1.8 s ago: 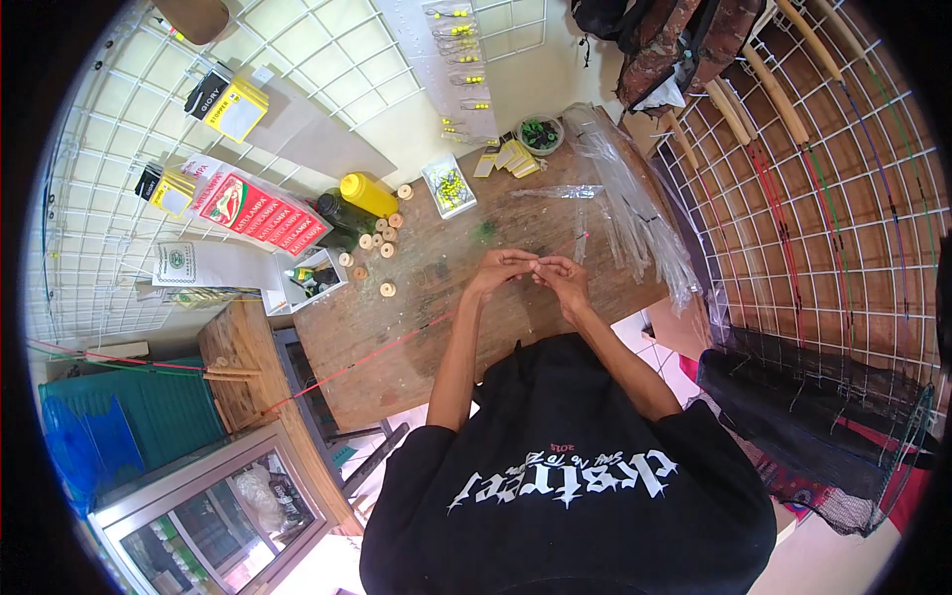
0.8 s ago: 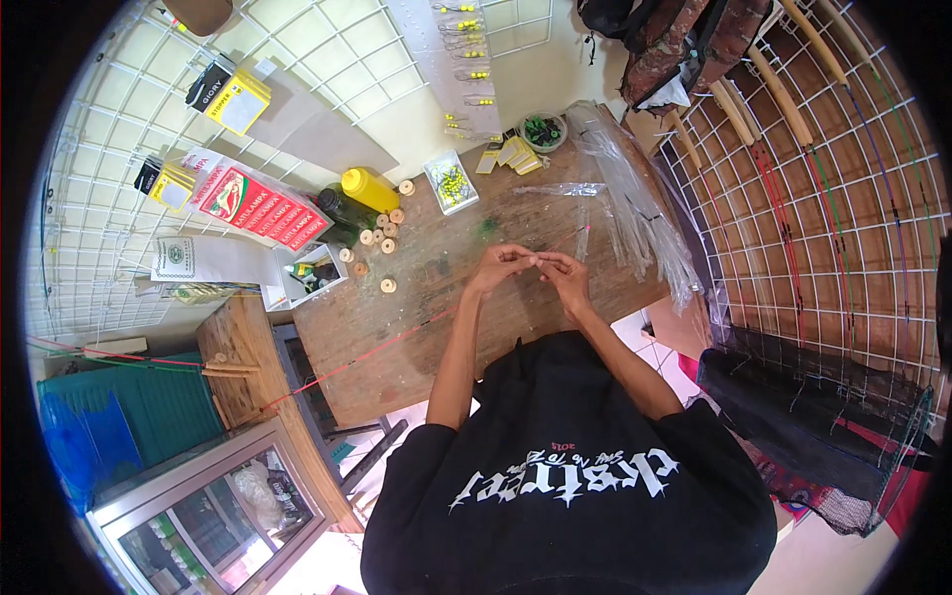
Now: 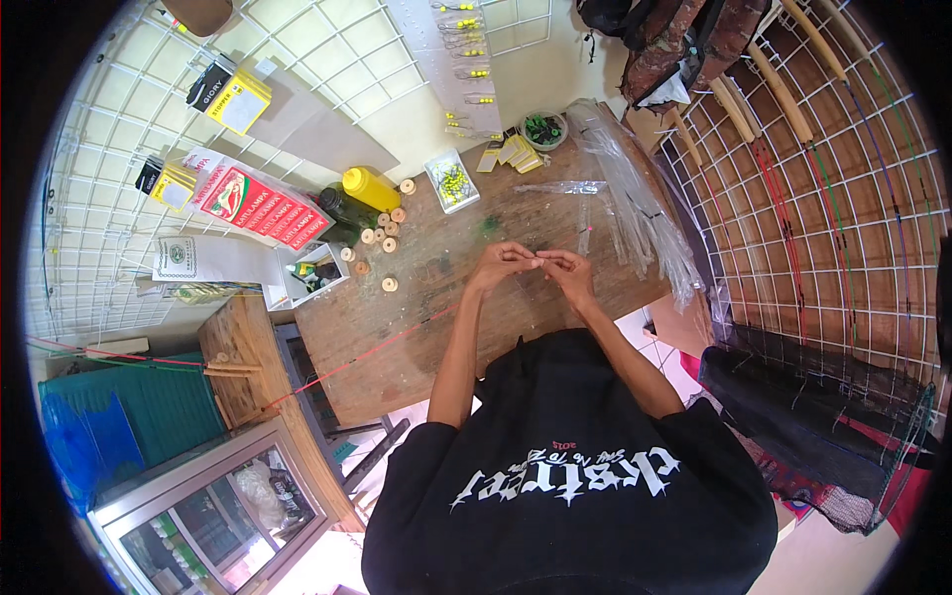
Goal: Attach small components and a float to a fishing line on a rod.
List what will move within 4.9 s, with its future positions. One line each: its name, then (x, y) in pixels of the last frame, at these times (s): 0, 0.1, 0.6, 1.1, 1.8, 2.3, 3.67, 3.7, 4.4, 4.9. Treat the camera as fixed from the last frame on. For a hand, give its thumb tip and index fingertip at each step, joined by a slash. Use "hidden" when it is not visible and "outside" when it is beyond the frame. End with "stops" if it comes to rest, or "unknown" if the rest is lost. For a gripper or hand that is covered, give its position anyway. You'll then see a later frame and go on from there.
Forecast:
left hand: (537, 263)/(531, 259) (537, 262)/(531, 259) (535, 262)/(530, 258) (533, 259)/(521, 247) (533, 263)/(518, 250) (531, 264)/(515, 250) (530, 264)/(521, 252) (530, 264)/(522, 252) (513, 267)/(509, 255) (508, 277)/(502, 263)
right hand: (540, 261)/(538, 253) (540, 260)/(538, 253) (540, 260)/(538, 254) (539, 258)/(538, 259) (536, 246)/(540, 248) (538, 252)/(548, 252) (604, 188)/(600, 194) (605, 192)/(601, 197) (610, 202)/(606, 210) (608, 200)/(606, 204)

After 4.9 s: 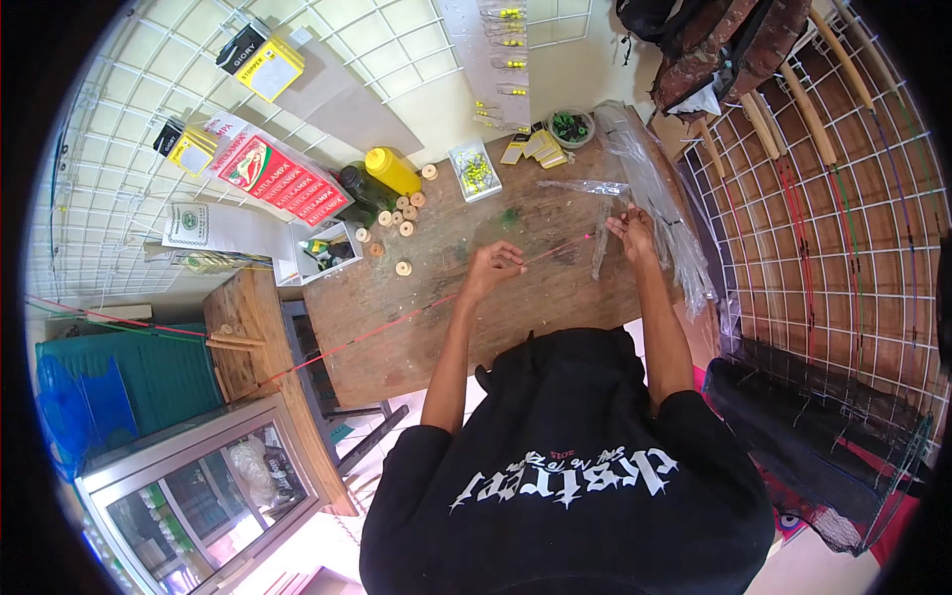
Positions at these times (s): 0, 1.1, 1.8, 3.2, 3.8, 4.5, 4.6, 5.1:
left hand: (523, 271)/(518, 257) (517, 268)/(513, 262) (520, 265)/(518, 257) (590, 242)/(589, 235) (578, 244)/(576, 233) (588, 238)/(588, 227) (589, 239)/(589, 228) (593, 231)/(592, 222)
right hand: (627, 203)/(625, 207) (608, 227)/(608, 221) (602, 228)/(604, 220) (600, 247)/(600, 235) (586, 247)/(581, 237) (589, 241)/(585, 227) (590, 242)/(586, 227) (611, 227)/(607, 221)

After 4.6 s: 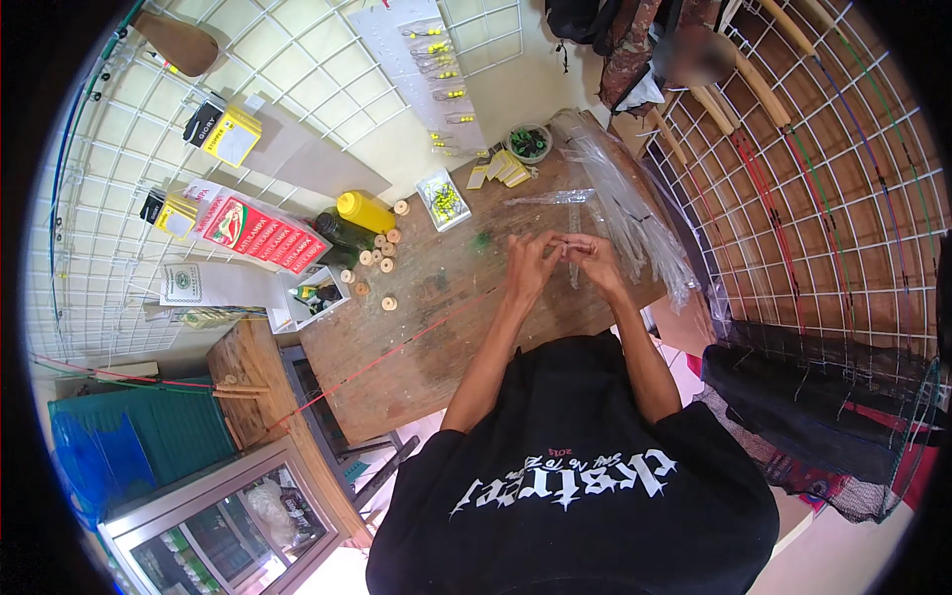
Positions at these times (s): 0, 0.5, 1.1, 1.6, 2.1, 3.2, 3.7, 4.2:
red fishing rod with wooden handle: (412, 338) (413, 334) (414, 332) (412, 329) (410, 320) (407, 325) (387, 325) (353, 287)
left hand: (560, 249)/(559, 239) (562, 241)/(560, 233) (567, 239)/(567, 232) (515, 275)/(504, 262) (499, 274)/(493, 265) (493, 272)/(488, 256) (454, 302)/(435, 280) (373, 365)/(346, 354)
right hand: (563, 252)/(557, 238) (580, 234)/(577, 229) (578, 230)/(574, 232) (580, 225)/(573, 228) (631, 214)/(622, 218) (533, 267)/(526, 262) (512, 223)/(506, 226) (500, 131)/(493, 134)

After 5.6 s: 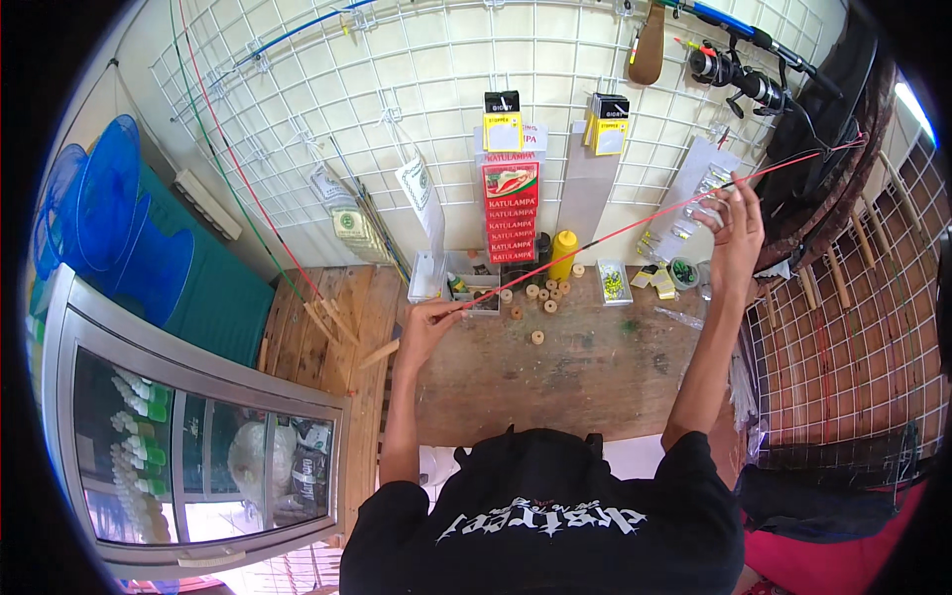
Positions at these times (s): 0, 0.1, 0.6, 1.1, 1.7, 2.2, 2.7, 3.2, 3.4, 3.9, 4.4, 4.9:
red fishing rod with wooden handle: (589, 245) (589, 254) (605, 255) (558, 115) (541, 102) (531, 107) (514, 120) (492, 112) (499, 115) (541, 135) (600, 186) (582, 187)
left hand: (461, 314)/(462, 303) (471, 313)/(471, 301) (502, 311)/(501, 299) (525, 282)/(524, 269) (514, 273)/(517, 266) (512, 275)/(509, 274) (498, 276)/(508, 279) (495, 274)/(494, 269) (499, 274)/(499, 275) (519, 278)/(521, 277) (548, 306)/(549, 306) (540, 310)/(541, 302)
right hand: (735, 196)/(729, 181) (727, 202)/(720, 190) (745, 215)/(745, 190) (565, 270)/(560, 242) (552, 290)/(546, 292) (560, 297)/(551, 294) (557, 309)/(549, 309) (562, 319)/(555, 317) (559, 329)/(552, 327) (538, 347)/(534, 341) (529, 366)/(530, 346) (529, 353)/(526, 341)

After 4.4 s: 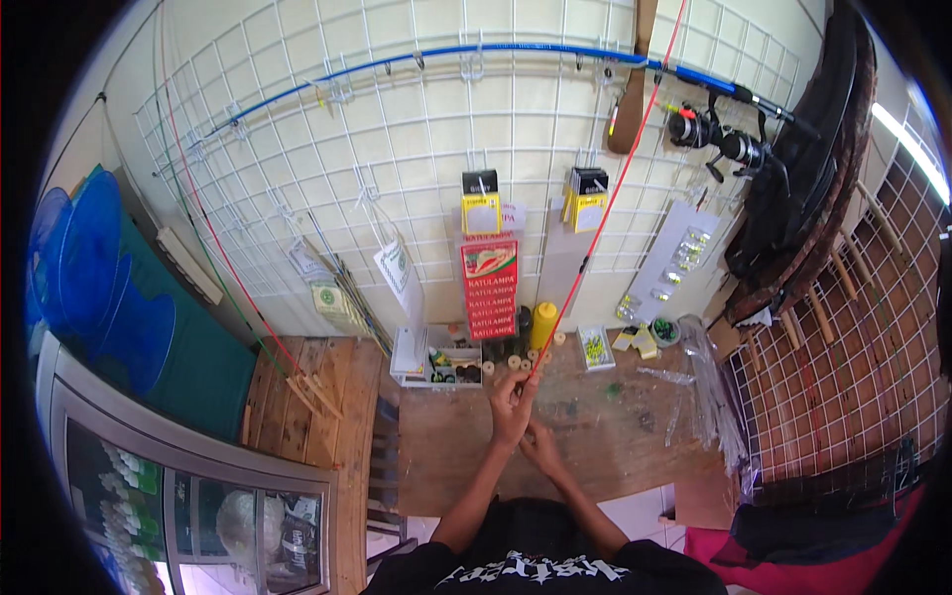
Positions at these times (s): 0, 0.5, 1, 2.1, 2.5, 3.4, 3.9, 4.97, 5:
red fishing rod with wooden handle: (583, 265) (565, 269) (497, 224) (489, 246) (489, 246) (489, 246) (446, 234) (550, 221) (554, 220)
small wooden spool: hidden hidden hidden (518, 414) (535, 431) (523, 500) hidden (520, 478) (521, 475)
left hand: (533, 379)/(534, 379) (526, 385)/(526, 376) (507, 354)/(504, 347) (501, 443)/(478, 413) (502, 458)/(484, 436) (526, 495)/(522, 488) (521, 511)/(513, 509) (516, 476)/(515, 470) (517, 471)/(515, 464)
right hand: (517, 435)/(516, 416) (516, 423)/(512, 412) (510, 401)/(506, 394) (520, 426)/(522, 407) (536, 435)/(540, 424) (541, 470)/(534, 458) (495, 427)/(490, 415) (525, 428)/(532, 407) (525, 429)/(533, 406)

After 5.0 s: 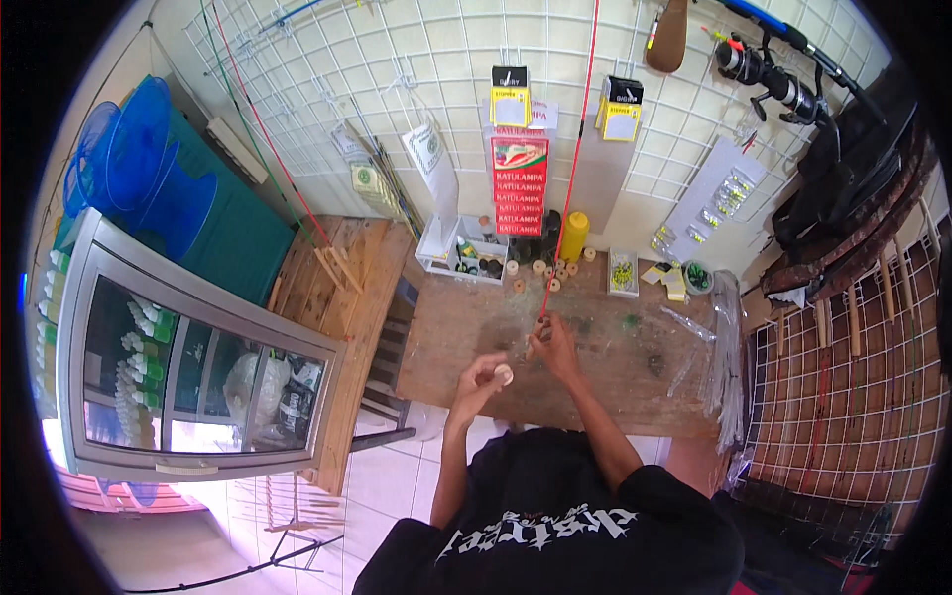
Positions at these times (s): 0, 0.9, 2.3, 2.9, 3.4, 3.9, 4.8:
small wooden spool: (503, 375) (522, 361) (487, 343) (513, 341) (513, 334) (520, 313) (527, 354)
left hand: (507, 375)/(509, 368) (528, 370)/(520, 352) (477, 342)/(484, 335) (520, 351)/(518, 331) (522, 347)/(517, 328) (519, 326)/(518, 304) (522, 363)/(523, 346)
right hand: (529, 337)/(542, 316) (560, 354)/(560, 330) (579, 365)/(580, 361) (533, 347)/(532, 332) (546, 362)/(546, 372) (549, 359)/(547, 364) (541, 362)/(545, 356)

